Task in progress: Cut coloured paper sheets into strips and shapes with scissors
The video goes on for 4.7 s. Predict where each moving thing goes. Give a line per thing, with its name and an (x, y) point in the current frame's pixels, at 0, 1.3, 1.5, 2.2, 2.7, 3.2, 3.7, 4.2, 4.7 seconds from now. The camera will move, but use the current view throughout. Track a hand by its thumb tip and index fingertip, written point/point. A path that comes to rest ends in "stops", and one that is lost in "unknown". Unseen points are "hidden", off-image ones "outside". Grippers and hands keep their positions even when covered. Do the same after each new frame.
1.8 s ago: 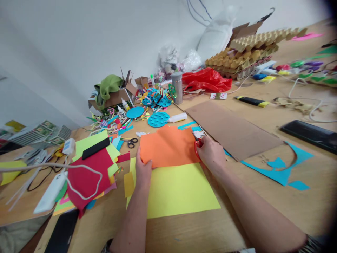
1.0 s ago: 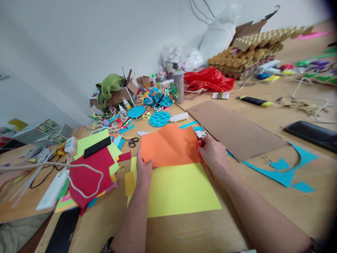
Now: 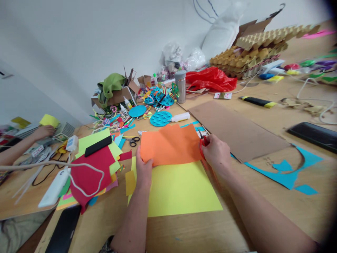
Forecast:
red-handled scissors: (203, 141) (203, 143) (199, 147) (194, 156) (189, 163) (199, 156) (180, 185) (192, 201) (194, 219)
orange paper sheet: (171, 145) (165, 150) (162, 159) (168, 173) (166, 176) (165, 180) (163, 185) stops
left hand: (153, 159)/(138, 146) (140, 161)/(126, 145) (136, 171)/(131, 158) (133, 191)/(137, 180) unknown
right hand: (202, 142)/(204, 144) (193, 148)/(197, 147) (191, 155)/(197, 152) unknown

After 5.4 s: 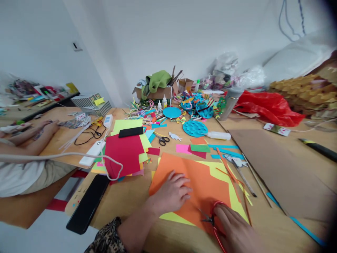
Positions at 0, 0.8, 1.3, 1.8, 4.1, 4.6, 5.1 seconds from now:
red-handled scissors: (215, 220) (253, 233) (287, 245) (241, 233) (200, 214) (207, 191) hidden
orange paper sheet: (192, 188) (193, 186) (199, 191) (200, 192) (198, 188) (175, 181) (175, 181)
left hand: (190, 197)/(192, 194) (189, 196)/(193, 193) (194, 214)/(193, 191) (191, 218)/(193, 189) (200, 211)/(204, 200) (168, 186)/(171, 176) (140, 170)/(137, 155)

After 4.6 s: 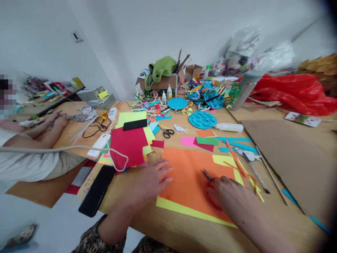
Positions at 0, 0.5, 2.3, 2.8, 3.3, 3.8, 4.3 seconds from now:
lime green paper sheet: (149, 134) (149, 134) (149, 134) (135, 133) (150, 150) (169, 188) (169, 188)
red paper sheet: (128, 146) (128, 146) (119, 141) (118, 139) (122, 136) (129, 140) (130, 142)
flat black rectangular case: (135, 124) (133, 125) (158, 125) (157, 125) (156, 121) (156, 124) (153, 123)
left hand: (171, 178)/(174, 169) (144, 162)/(141, 147) (113, 146)/(113, 147) (110, 147)/(111, 148) (122, 147)/(124, 146) (142, 153)/(141, 151) (144, 156)/(141, 152)
right hand: (214, 186)/(219, 193) (141, 128)/(140, 123) (144, 137)/(152, 133) (140, 135)/(142, 134) (155, 131)/(156, 129) (163, 132)/(167, 126) (156, 129)/(158, 118)

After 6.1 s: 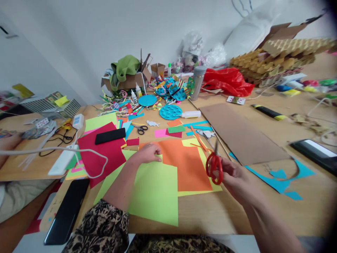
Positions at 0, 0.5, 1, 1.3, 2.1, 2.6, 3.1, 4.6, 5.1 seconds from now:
red-handled scissors: (214, 164) (216, 168) (206, 164) (208, 156) (236, 206) (223, 199) (220, 199) stops
lime green paper sheet: (146, 186) (160, 168) (161, 165) (158, 164) (163, 157) (165, 158) (166, 158) stops
left hand: (161, 160)/(158, 156) (164, 140)/(158, 139) (164, 136)/(162, 131) (199, 187)/(206, 198) (189, 165)/(189, 163) (192, 167)/(196, 165) stops
right hand: (212, 173)/(213, 170) (203, 168)/(212, 169) (193, 166)/(203, 167) (195, 158)/(203, 160) (217, 191)/(217, 214) (206, 186)/(205, 207) stops

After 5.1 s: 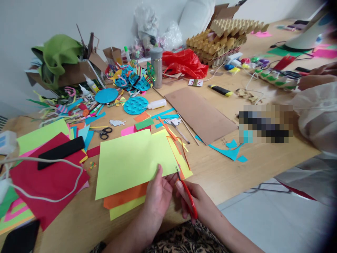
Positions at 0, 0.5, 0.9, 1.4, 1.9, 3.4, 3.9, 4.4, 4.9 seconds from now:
left hand: (162, 164)/(167, 159) (162, 164)/(168, 159) (164, 164)/(169, 160) (176, 194)/(176, 202) (165, 175)/(172, 161) (168, 177)/(176, 169) (168, 178)/(177, 170) (168, 179)/(177, 171) (170, 180)/(178, 171)

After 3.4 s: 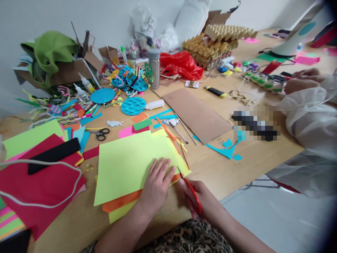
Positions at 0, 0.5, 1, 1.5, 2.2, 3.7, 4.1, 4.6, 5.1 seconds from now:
left hand: (168, 177)/(176, 169) (168, 179)/(177, 169) (168, 179)/(177, 171) (171, 180)/(178, 171) (170, 181)/(179, 172) (170, 181)/(178, 173) (170, 181)/(178, 173) (170, 183)/(178, 173) (172, 184)/(179, 173)
right hand: (177, 177)/(183, 198) (176, 177)/(183, 196) (176, 176)/(181, 194) (175, 176)/(181, 194) (174, 175)/(179, 193) stops

